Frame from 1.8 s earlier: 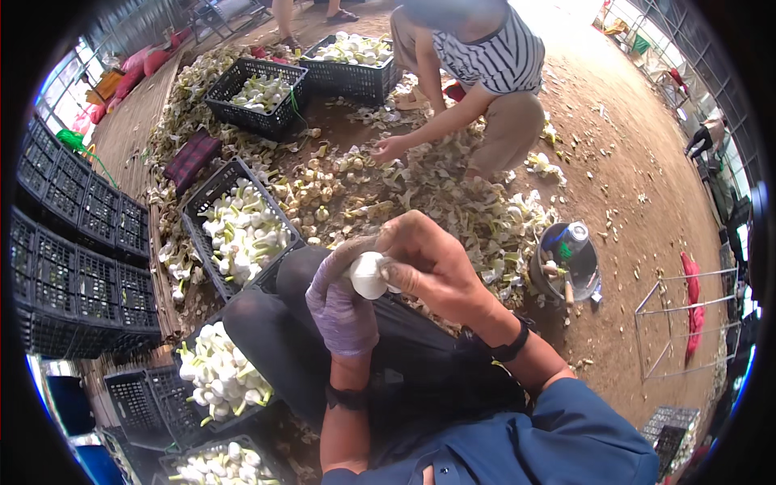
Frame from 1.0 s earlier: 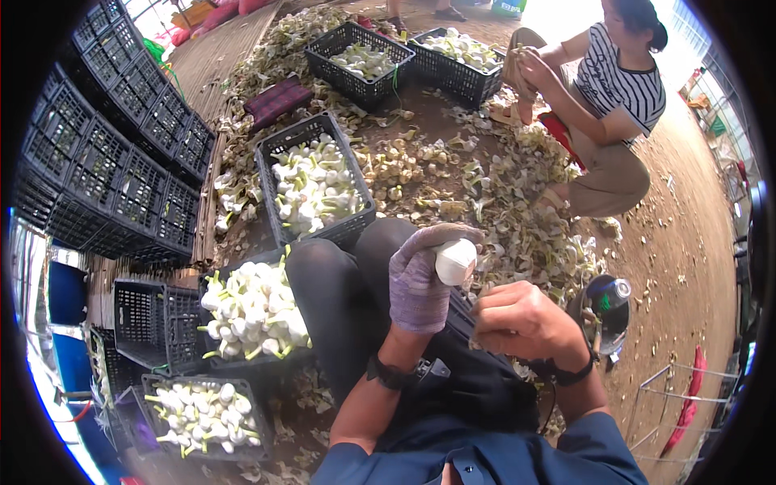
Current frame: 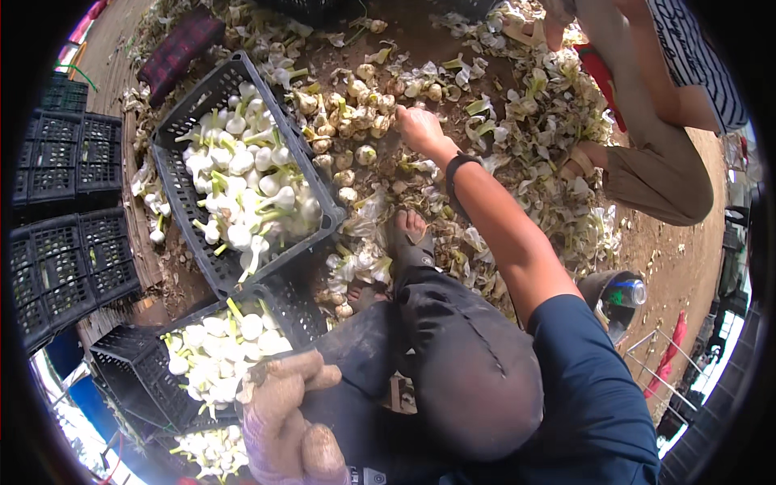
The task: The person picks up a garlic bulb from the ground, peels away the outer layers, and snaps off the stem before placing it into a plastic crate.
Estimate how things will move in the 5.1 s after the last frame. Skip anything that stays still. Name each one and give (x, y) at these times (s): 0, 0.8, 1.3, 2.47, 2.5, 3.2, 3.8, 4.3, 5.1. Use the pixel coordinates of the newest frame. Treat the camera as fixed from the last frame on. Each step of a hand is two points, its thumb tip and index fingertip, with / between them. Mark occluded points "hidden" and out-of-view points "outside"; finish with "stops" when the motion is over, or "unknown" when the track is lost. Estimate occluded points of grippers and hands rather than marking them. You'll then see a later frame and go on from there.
garlic bulb with long green stem: hidden (395, 468) (348, 482) (430, 406) (431, 405) (418, 419) (411, 427) (405, 428) (426, 409)
left hand: (334, 447)/(273, 365) outside/(344, 398) (392, 483)/(297, 476) (411, 410)/(455, 431) (411, 411)/(457, 431) (437, 430)/(408, 406) (418, 462)/(388, 378) (392, 471)/(396, 378) (429, 451)/(401, 358)
right hand: (401, 120)/(403, 119) (508, 431)/(511, 444) outside (453, 398)/(419, 409) (454, 396)/(420, 407) (459, 412)/(449, 401) (436, 427)/(445, 419) (483, 371)/(467, 370) (450, 412)/(463, 394)

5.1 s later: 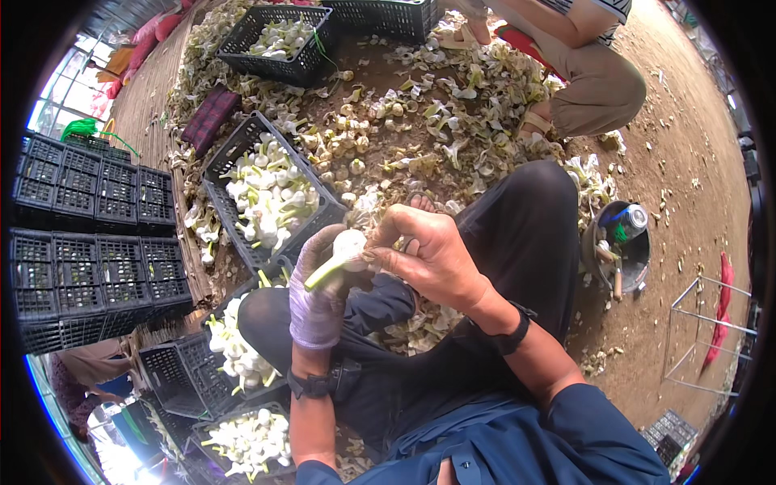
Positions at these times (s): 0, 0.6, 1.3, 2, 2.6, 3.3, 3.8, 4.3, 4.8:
garlic bulb with long green stem: (350, 249) (338, 256) (339, 209) hidden hidden hidden hidden hidden hidden
large garlic bulb with short stem: hidden hidden hidden hidden (310, 167) (297, 264) (317, 260) (329, 262) (318, 256)
left hand: (345, 270)/(341, 226) (322, 272)/(324, 220) (291, 258)/(277, 223) (242, 272)/(253, 247) (256, 247)/(268, 226) (338, 277)/(273, 252) (355, 267)/(300, 256) (327, 293)/(324, 228) (295, 273)/(318, 225)
right hand: (373, 256)/(376, 235) (403, 199)/(407, 182) (335, 195)/(331, 200) (347, 139)/(346, 135) (318, 149)/(322, 148) (311, 265)/(329, 250) (341, 247)/(340, 241) (353, 261)/(360, 228) (350, 262)/(346, 242)

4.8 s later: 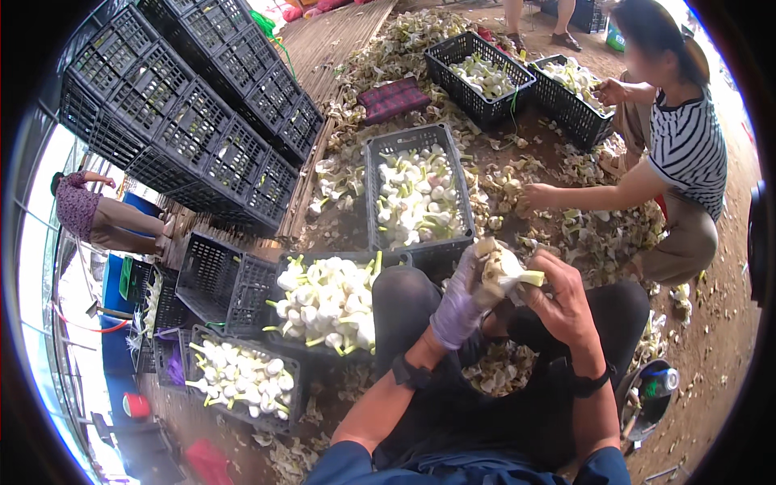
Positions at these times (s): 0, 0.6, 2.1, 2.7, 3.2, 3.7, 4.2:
large garlic bulb with short stem: (502, 272) (499, 287) (511, 281) (502, 276) (502, 283) (451, 269) (365, 307)
left hand: (490, 273)/(506, 250) (504, 295)/(503, 257) (508, 295)/(510, 251) (493, 287)/(504, 245) (476, 287)/(518, 254) (419, 276)/(470, 228) (374, 313)/(374, 293)
right hand: (522, 289)/(528, 274) (548, 261)/(548, 258) (527, 271)/(544, 259) (537, 270)/(538, 252) (521, 267)/(504, 266) (465, 292)/(471, 280) (544, 283)/(534, 265)

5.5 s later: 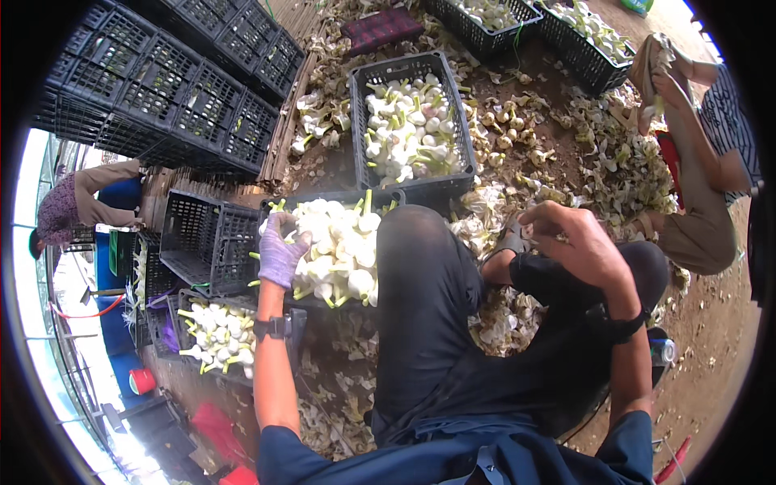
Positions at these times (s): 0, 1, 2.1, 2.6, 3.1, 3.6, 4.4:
large white garlic bulb: (289, 233) (468, 258) (482, 277) (489, 274) (301, 222) hidden hidden
yellowish garlic bulb with thick stem: (544, 158) (544, 158) (544, 158) (544, 158) (544, 158) (544, 158) (531, 178)
left hand: (313, 234)/(297, 219) (476, 283)/(461, 232) (466, 297)/(473, 238) (486, 282)/(471, 236) (302, 238)/(287, 211) (311, 260)/(309, 241) (321, 207)/(311, 191)
right hand: (543, 241)/(531, 220) (505, 240)/(514, 239) (518, 274)/(514, 256) (515, 282)/(530, 270) (617, 220)/(623, 209) (568, 169)/(570, 164) (534, 184)/(544, 175)

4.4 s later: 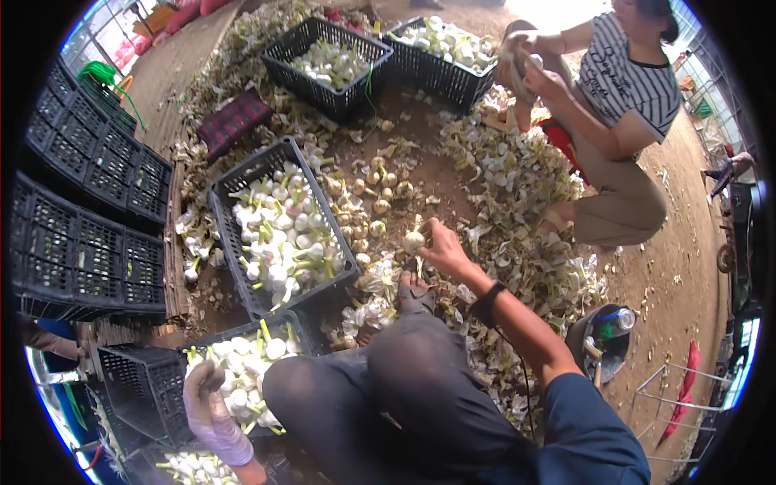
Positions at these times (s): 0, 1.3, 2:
yellowish garlic bulb with thick stem: (415, 240) (467, 368) (481, 375)
left hand: (215, 393)/(202, 368) (467, 380)/(484, 367) (498, 398)/(465, 349)
right hand: (419, 246)/(427, 232) (506, 362)/(483, 373) (523, 387)/(511, 366)

